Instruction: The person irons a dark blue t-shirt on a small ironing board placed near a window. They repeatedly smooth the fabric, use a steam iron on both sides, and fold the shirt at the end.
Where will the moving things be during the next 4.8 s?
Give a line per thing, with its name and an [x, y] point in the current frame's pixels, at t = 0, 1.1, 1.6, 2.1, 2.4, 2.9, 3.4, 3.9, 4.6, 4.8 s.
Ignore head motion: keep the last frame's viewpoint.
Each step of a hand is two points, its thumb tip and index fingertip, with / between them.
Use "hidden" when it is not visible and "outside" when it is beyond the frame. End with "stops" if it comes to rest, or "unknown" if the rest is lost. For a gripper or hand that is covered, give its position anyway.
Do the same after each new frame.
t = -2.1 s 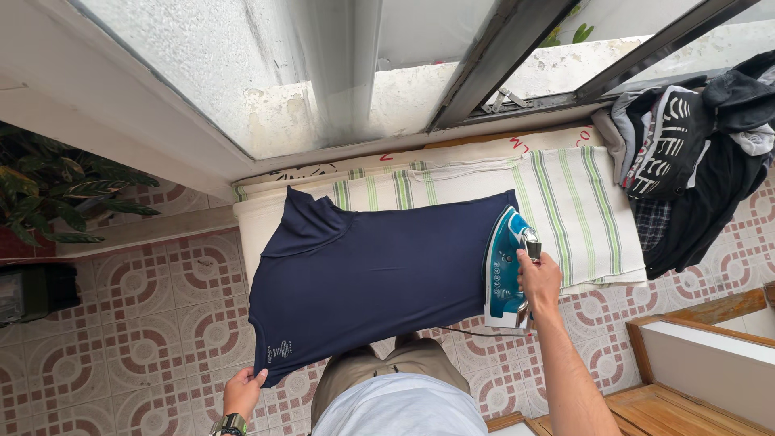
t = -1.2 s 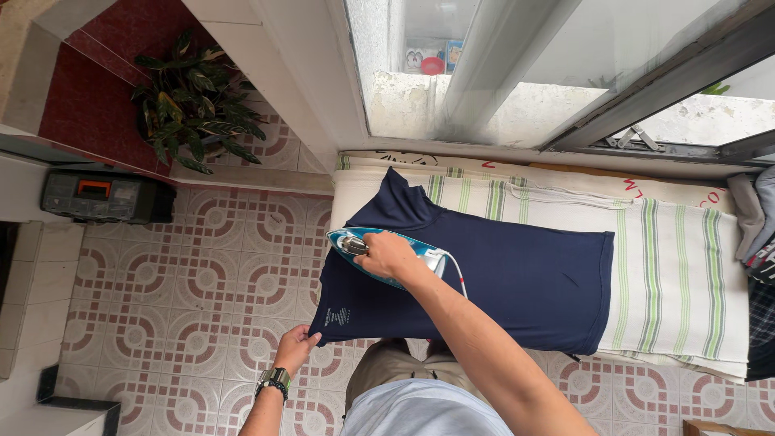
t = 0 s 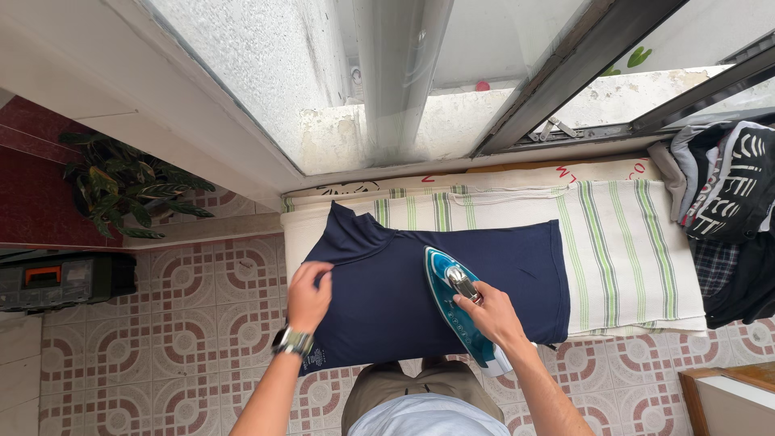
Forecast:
dark blue t-shirt: [418, 291] [418, 291] [418, 291] [418, 291] [418, 291] [418, 291] [414, 288] [402, 290] [414, 290] [414, 290]
teal and white steam iron: [464, 303] [427, 255] [561, 275] [549, 260] [534, 274] [373, 328] [292, 357] [425, 338] [623, 324] [680, 286]
left hand: [326, 276]/[328, 270] [366, 223]/[362, 221] [368, 221]/[364, 220] [368, 222]/[364, 221] [354, 229]/[350, 208] [297, 390]/[264, 374] [287, 389]/[285, 383] [286, 378]/[282, 373] [290, 373]/[275, 361] [280, 374]/[261, 361]
right hand: [457, 297]/[466, 299] [421, 245]/[431, 251] [558, 259]/[559, 274] [546, 240]/[550, 256] [530, 265]/[536, 271] [362, 344]/[374, 329] [274, 374]/[293, 359] [422, 337]/[433, 333] [624, 332]/[630, 328] [675, 313]/[690, 301]

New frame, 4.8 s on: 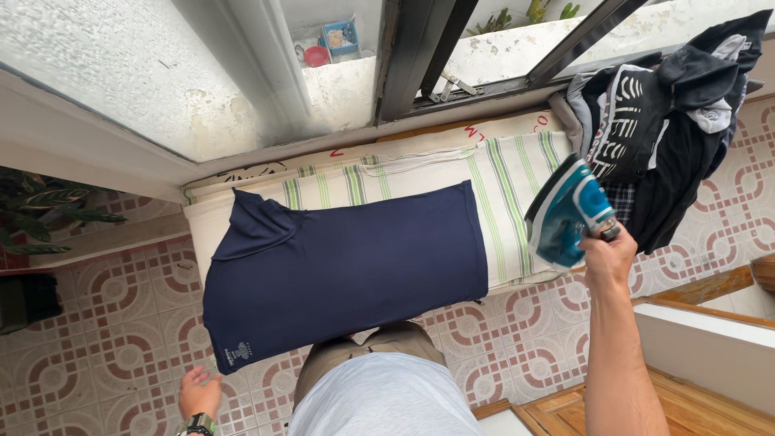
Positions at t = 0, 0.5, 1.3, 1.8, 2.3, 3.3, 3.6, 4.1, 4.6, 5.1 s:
dark blue t-shirt: [341, 266] [341, 266] [352, 261] [353, 295] [342, 231] [346, 249] [331, 247] [344, 243] [337, 240] [331, 236]
teal and white steam iron: [572, 216] [587, 184] stops
left hand: [221, 370]/[200, 361] [223, 349]/[205, 339] [228, 263]/[220, 260] [142, 304]/[151, 292] [205, 276]/[173, 278] [252, 380]/[221, 374] [206, 330]/[189, 322] [205, 251]/[204, 251] [201, 254]/[199, 255] [243, 219]/[237, 216]
right hand: [580, 243]/[589, 229] [566, 212]/[592, 195] [474, 237]/[478, 242] [529, 230]/[526, 228] [469, 209]/[480, 220] [485, 299]/[484, 297] [467, 229]/[473, 226] [450, 190]/[464, 186] [460, 179]/[467, 179] [490, 230]/[490, 233]

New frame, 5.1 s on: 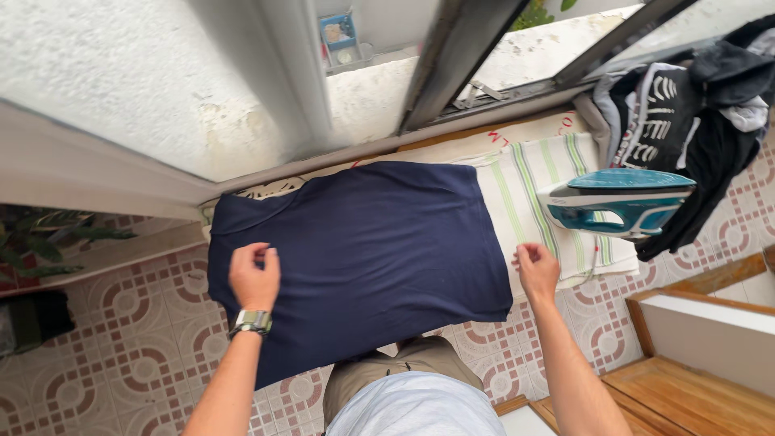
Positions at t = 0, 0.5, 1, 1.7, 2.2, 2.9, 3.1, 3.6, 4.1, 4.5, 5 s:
dark blue t-shirt: [361, 260] [359, 240] [365, 240] [368, 258] [362, 261] [373, 255] [373, 254] [370, 253] [356, 256] [368, 257] [381, 253]
left hand: [271, 248]/[264, 246] [476, 200]/[488, 195] [488, 193]/[494, 182] [318, 305]/[290, 289] [293, 317]/[252, 304] [325, 275]/[301, 255] [326, 275]/[304, 258] [281, 279]/[255, 270] [222, 281]/[209, 286] [270, 372]/[256, 373] [273, 338]/[243, 327]
right hand: [519, 245]/[518, 247] [500, 297]/[508, 296] [514, 292]/[520, 292] [439, 212]/[449, 182] [452, 169]/[464, 148] [476, 169]/[482, 170] [474, 159]/[470, 159] [458, 158]/[460, 140] [387, 218]/[391, 191] [353, 260]/[354, 231] [348, 278]/[348, 246]

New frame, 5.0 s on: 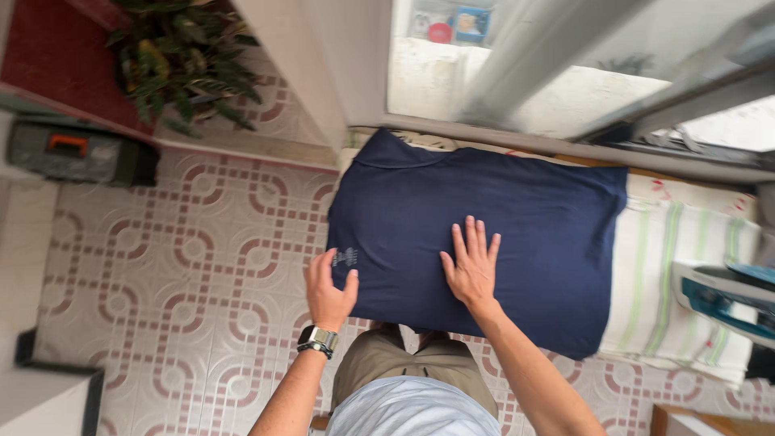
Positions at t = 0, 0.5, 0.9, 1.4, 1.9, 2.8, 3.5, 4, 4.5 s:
teal and white steam iron: [731, 300] [731, 300] outside [620, 305] [630, 292] [406, 284] [345, 280] [417, 269] [569, 282]
left hand: [353, 273]/[333, 251] [428, 305]/[405, 239] [427, 312]/[399, 247] [427, 315]/[400, 249] [427, 314]/[399, 250] [318, 309]/[316, 305] [306, 303]/[310, 300] [311, 298]/[313, 294] [314, 296]/[315, 293]
right hand: [443, 254]/[458, 225] [651, 329]/[669, 337] [764, 309]/outside [633, 294]/[628, 301] [640, 268]/[639, 281] [389, 270]/[399, 278] [309, 268]/[327, 268] [402, 256]/[417, 259] [580, 261]/[577, 275]

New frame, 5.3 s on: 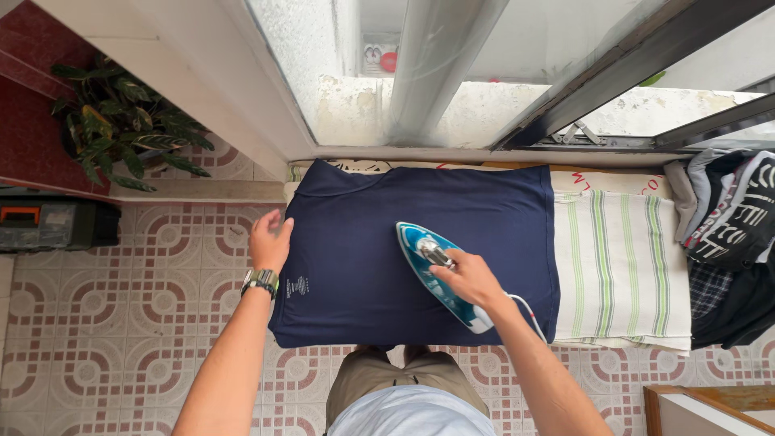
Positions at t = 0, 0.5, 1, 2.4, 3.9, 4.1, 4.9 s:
teal and white steam iron: [443, 275] [511, 245] [548, 256] [534, 342] [489, 320] [548, 342] [531, 386]
left hand: [290, 223]/[276, 213] [308, 174]/[300, 174] [301, 184]/[281, 180] [294, 359]/[295, 355] [281, 349]/[281, 353] stops
right hand: [435, 268]/[443, 264] [512, 229]/[516, 232] [556, 238]/[559, 253] [549, 327]/[544, 339] [490, 310]/[494, 313] [558, 330]/[557, 341] [537, 386]/[535, 388]

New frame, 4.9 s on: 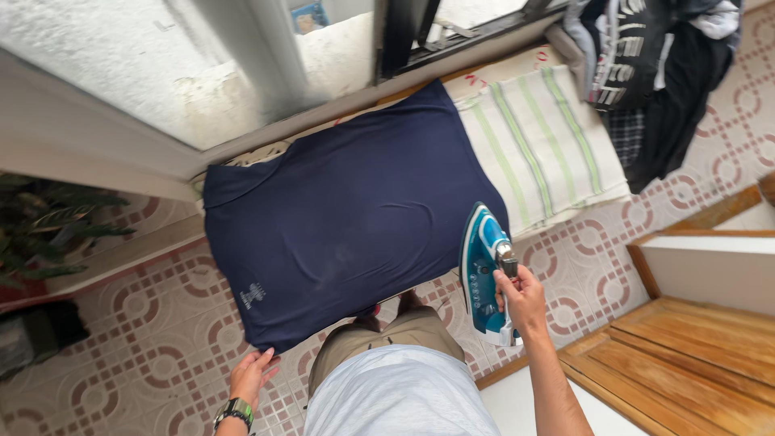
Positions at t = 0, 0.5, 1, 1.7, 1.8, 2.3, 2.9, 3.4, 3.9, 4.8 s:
dark blue t-shirt: [345, 218] [362, 217] [355, 216] [352, 216] [350, 211] [361, 216] [363, 219] [362, 215] [361, 215] [347, 204]
teal and white steam iron: [490, 274] [356, 272] [340, 267] [517, 189] [539, 171] [604, 101] [589, 106] stops
left hand: [271, 348]/[273, 354] [269, 363]/[272, 367] [261, 360]/[266, 364] [259, 346]/[262, 348] [252, 344]/[253, 345] [272, 335]/[271, 337] [267, 351]/[257, 353] [305, 349]/[295, 349] [328, 356]/[320, 356] [246, 311]/[219, 313]
right hand: [496, 272]/[497, 274] [335, 279]/[351, 271] [321, 264]/[338, 259] [519, 175]/[525, 181] [546, 173]/[551, 169] [583, 127]/[610, 102] [580, 173]/[586, 165] [498, 240]/[509, 236] [494, 252]/[496, 251] [492, 171]/[494, 174]

